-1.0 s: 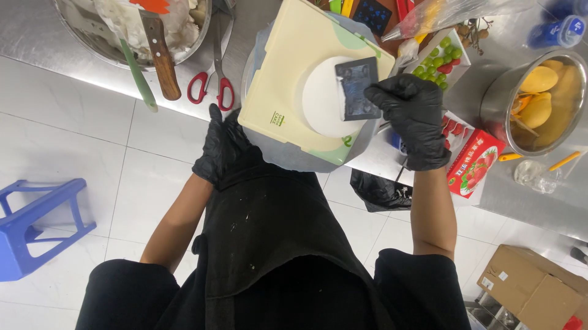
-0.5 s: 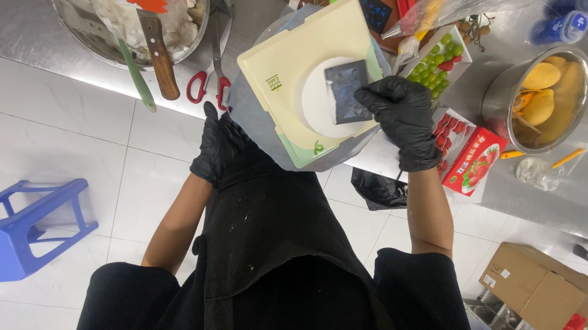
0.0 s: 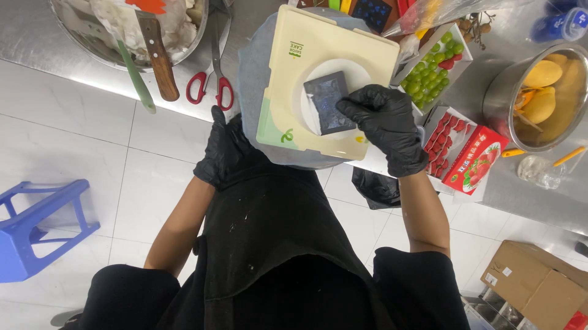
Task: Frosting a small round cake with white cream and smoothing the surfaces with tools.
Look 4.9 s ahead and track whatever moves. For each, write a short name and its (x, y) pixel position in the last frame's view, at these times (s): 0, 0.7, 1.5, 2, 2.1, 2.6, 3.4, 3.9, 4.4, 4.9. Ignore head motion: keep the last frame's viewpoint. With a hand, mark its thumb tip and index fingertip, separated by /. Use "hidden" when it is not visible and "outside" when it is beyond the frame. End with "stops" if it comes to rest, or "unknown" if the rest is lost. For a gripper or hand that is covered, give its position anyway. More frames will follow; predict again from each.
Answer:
dark rectangular plastic scraper: (329, 103) (359, 92) (323, 124) (327, 114) (320, 114) (326, 97) (315, 97) (373, 112) (339, 133) (344, 130)
round white cake on square cream-colored board: (329, 88) (326, 99) (326, 94) (322, 95) (323, 96) (317, 94) (320, 92) (321, 94) (327, 91) (324, 96)
left hand: (215, 106)/(255, 108) (206, 102)/(249, 108) (225, 112)/(261, 120) (224, 111)/(265, 119) (220, 108)/(263, 115) (215, 105)/(253, 113) (215, 103)/(252, 110) (208, 108)/(238, 109) (200, 89)/(243, 82) (209, 94)/(243, 89)
right hand: (341, 109)/(347, 106) (366, 102)/(372, 99) (343, 126)/(351, 121) (350, 113)/(359, 109) (336, 119)/(344, 113) (344, 103)/(351, 99) (330, 103)/(336, 100) (383, 116)/(390, 114) (349, 139)/(354, 141) (354, 136)/(359, 138)

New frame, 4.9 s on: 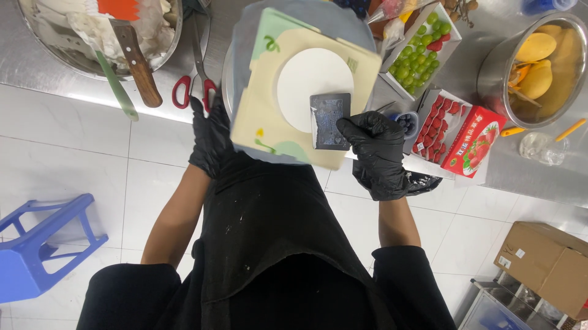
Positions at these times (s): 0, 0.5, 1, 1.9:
dark rectangular plastic scraper: (330, 121) (334, 118) (331, 122) (383, 101)
cake turntable covered with gray-blue cloth: (300, 82) (295, 88) (294, 86) (285, 77)
left hand: (192, 99)/(228, 89) (222, 111)/(241, 106) (218, 107)/(234, 97) (231, 137)/(243, 135)
right hand: (341, 126)/(346, 128) (345, 121)/(350, 122) (343, 126)/(348, 126) (388, 113)/(396, 110)

